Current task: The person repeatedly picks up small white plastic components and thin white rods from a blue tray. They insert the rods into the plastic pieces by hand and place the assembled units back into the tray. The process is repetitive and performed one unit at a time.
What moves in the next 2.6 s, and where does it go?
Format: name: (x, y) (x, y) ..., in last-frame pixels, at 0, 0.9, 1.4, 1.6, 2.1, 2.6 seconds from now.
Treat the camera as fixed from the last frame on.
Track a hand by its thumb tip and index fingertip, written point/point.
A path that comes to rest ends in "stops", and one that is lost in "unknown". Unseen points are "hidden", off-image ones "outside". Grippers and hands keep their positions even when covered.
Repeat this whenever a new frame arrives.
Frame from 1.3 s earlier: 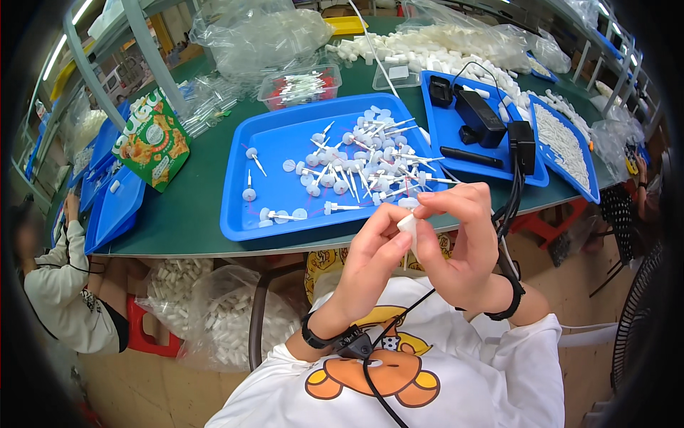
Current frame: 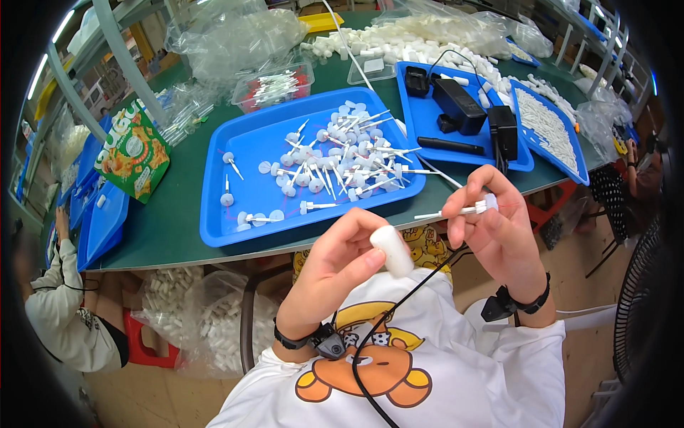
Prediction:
white foam sleeve: (391, 250) (393, 239) (397, 237) (398, 235) stops
white rod with round plastic cap: (462, 211) (431, 254) (426, 249) (426, 246) (429, 236) (421, 243)
left hand: (380, 251)/(393, 238) (392, 254)/(390, 224) (392, 251)/(396, 217) (389, 247)/(390, 214) (397, 244)/(401, 206) (391, 248)/(401, 201)
right hand: (484, 217)/(476, 192) (431, 279)/(434, 251) (417, 266)/(421, 238) (420, 258)/(422, 236) (427, 245)/(430, 225) (429, 245)/(424, 231)

